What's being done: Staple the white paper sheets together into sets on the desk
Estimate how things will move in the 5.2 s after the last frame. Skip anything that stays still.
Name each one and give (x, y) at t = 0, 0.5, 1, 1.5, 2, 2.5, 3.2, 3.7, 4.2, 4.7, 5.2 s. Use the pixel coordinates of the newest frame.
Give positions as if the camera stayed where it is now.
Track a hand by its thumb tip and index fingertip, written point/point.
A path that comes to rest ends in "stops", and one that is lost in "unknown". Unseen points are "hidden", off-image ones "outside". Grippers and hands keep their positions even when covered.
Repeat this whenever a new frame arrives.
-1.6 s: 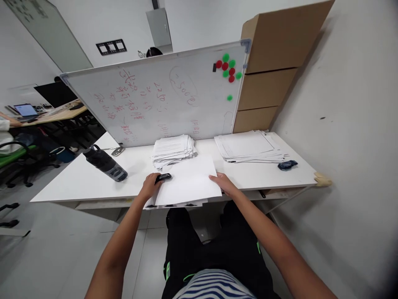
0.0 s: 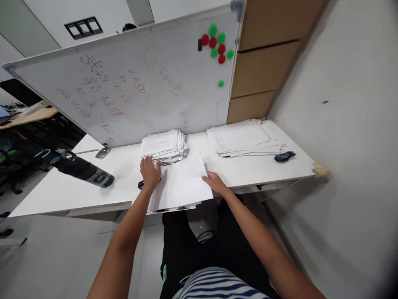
black stapler: (148, 182) (151, 182) (139, 180) (127, 180) stops
set of white paper sheets: (180, 182) (177, 184) (177, 184) (175, 190) (176, 190) (161, 190) stops
left hand: (158, 161)/(152, 155) (155, 182)/(150, 170) (140, 182)/(137, 177) (128, 180)/(123, 179) stops
right hand: (202, 177)/(198, 177) (201, 177)/(198, 176) (200, 178)/(197, 177) (197, 181)/(197, 183) (196, 182)/(198, 185) (183, 183)/(184, 185) (213, 160)/(215, 154) (220, 154)/(225, 148) (218, 155)/(220, 148) (217, 154)/(218, 149) (220, 153)/(218, 152)

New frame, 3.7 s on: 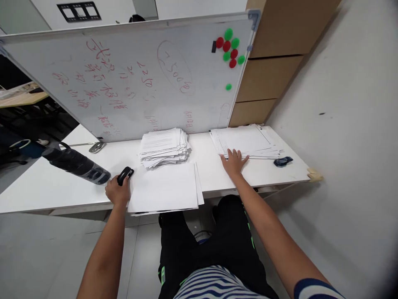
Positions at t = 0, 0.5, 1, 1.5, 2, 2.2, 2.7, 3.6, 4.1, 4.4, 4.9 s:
set of white paper sheets: (243, 139) (243, 139) (243, 139) (243, 139) (243, 141) (239, 144) (226, 149) (201, 175) (198, 170) (211, 158) (228, 160)
left hand: (127, 176)/(119, 175) (128, 176)/(120, 175) (128, 176)/(119, 175) (128, 176)/(118, 175) (128, 176)/(119, 175) (127, 176)/(118, 176) (131, 173)/(119, 168) (174, 182)/(172, 179) (166, 180)/(165, 175) (181, 171)/(180, 167) (199, 162)/(200, 160)
right hand: (222, 155)/(228, 150) (221, 156)/(223, 150) (220, 155)/(220, 151) (223, 154)/(221, 154) (223, 155)/(220, 154) (223, 155)/(220, 154) (229, 160)/(223, 158) (242, 169)/(255, 152) (231, 178)/(229, 172) (246, 167)/(244, 164) (263, 164)/(260, 161)

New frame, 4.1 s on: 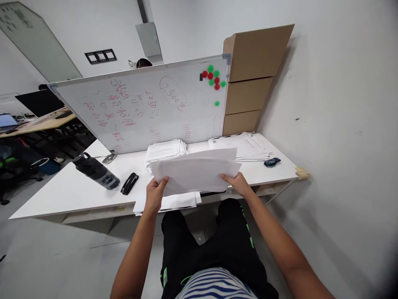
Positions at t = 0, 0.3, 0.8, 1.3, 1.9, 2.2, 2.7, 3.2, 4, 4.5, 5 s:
black stapler: (129, 184) (129, 184) (129, 184) (129, 184) (129, 184) (129, 184) (129, 184) (129, 184) (129, 184) (131, 180) (160, 188)
set of white paper sheets: (195, 172) (206, 161) (223, 163) (223, 164) (224, 164) (223, 170) (218, 188) (216, 190) (222, 191) (221, 200) (211, 197)
left hand: (167, 177)/(166, 175) (178, 169)/(178, 168) (194, 163)/(195, 163) (202, 165)/(200, 164) (202, 167)/(199, 165) (198, 169)/(195, 166) (191, 186)/(187, 182) (189, 188)/(185, 184) (151, 182)/(147, 179) (136, 181)/(131, 182) (161, 192)/(159, 188)
right hand: (221, 175)/(220, 171) (231, 164)/(232, 163) (247, 162)/(247, 161) (248, 161)/(248, 158) (246, 169)/(246, 167) (248, 172)/(247, 170) (242, 188)/(241, 187) (241, 189)/(239, 188) (242, 194)/(243, 193) (243, 205)/(242, 204) (232, 199)/(232, 198)

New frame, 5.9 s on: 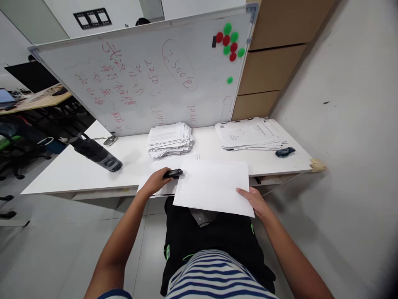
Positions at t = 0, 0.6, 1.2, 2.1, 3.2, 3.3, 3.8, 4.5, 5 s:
black stapler: (172, 174) (171, 172) (170, 171) (171, 170) (171, 171) (169, 171) (138, 174) (127, 172) (128, 170)
set of white paper sheets: (214, 187) (204, 183) (203, 183) (203, 186) (204, 182) (211, 181) (216, 182) (171, 177) (170, 176)
left hand: (172, 178)/(172, 173) (172, 176)/(173, 169) (187, 155)/(184, 153) (188, 159)/(185, 156) (173, 174)/(172, 169) (170, 173)/(168, 169) (141, 175)/(137, 174) (131, 172)/(125, 173) (131, 169)/(125, 171)
right hand: (236, 189)/(235, 188) (224, 182)/(223, 180) (225, 180)/(223, 178) (225, 181)/(224, 181) (230, 184)/(228, 183) (236, 183)/(234, 182) (245, 185)/(243, 182) (193, 173)/(193, 169) (196, 171)/(198, 164)

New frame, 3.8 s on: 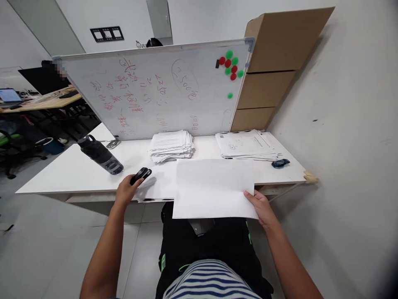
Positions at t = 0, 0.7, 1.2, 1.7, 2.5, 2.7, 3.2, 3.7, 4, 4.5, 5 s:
black stapler: (141, 176) (129, 174) (130, 172) (130, 172) (129, 172) (130, 172) (129, 172) (130, 172) (130, 170) (128, 174) (128, 174)
set of white paper sheets: (215, 189) (169, 179) (170, 175) (158, 180) stops
set of white paper sheets: (247, 145) (247, 145) (247, 145) (247, 145) (245, 143) (247, 144) (247, 144) (245, 144) (237, 141) (217, 178) (195, 165)
left hand: (142, 178)/(138, 176) (132, 174)/(126, 176) (133, 172)/(126, 173) (133, 171)/(126, 173) (133, 171)/(126, 173) (133, 171)/(125, 173) (133, 172)/(125, 173) (132, 172)/(125, 173) (135, 169)/(125, 164) (193, 172)/(194, 174) (170, 170)/(171, 168)
right hand: (244, 192)/(241, 190) (193, 179)/(194, 175) (197, 177)/(199, 170) (226, 156)/(231, 151) (231, 154)/(228, 155) (232, 152)/(232, 152) (234, 150)/(231, 151) (238, 148)/(235, 147) (243, 141)/(238, 139) (212, 165)/(208, 159) (225, 172)/(231, 160)

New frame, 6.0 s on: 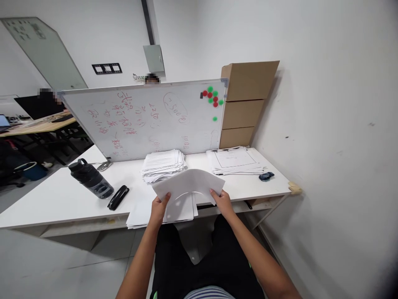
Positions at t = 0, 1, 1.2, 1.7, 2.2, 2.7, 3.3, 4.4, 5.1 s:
black stapler: (118, 198) (118, 198) (118, 198) (118, 198) (122, 193) (137, 195) (165, 196) (174, 192) (172, 193)
set of white paper sheets: (189, 184) (195, 208) (197, 208) (201, 208) (210, 213) (203, 213) (211, 215) (203, 214) (201, 216)
left hand: (170, 192)/(169, 191) (169, 209)/(167, 212) (170, 210)/(167, 212) (154, 204)/(156, 209) (128, 194)/(118, 192) (140, 199)/(136, 197) (167, 200)/(165, 197) (180, 187)/(178, 185) (187, 182)/(186, 184)
right hand: (210, 189)/(210, 188) (222, 202)/(220, 200) (222, 202)/(220, 201) (224, 206)/(224, 204) (233, 214)/(233, 213) (226, 214)/(227, 212) (235, 217)/(234, 215) (225, 212)/(223, 211) (225, 219)/(222, 220)

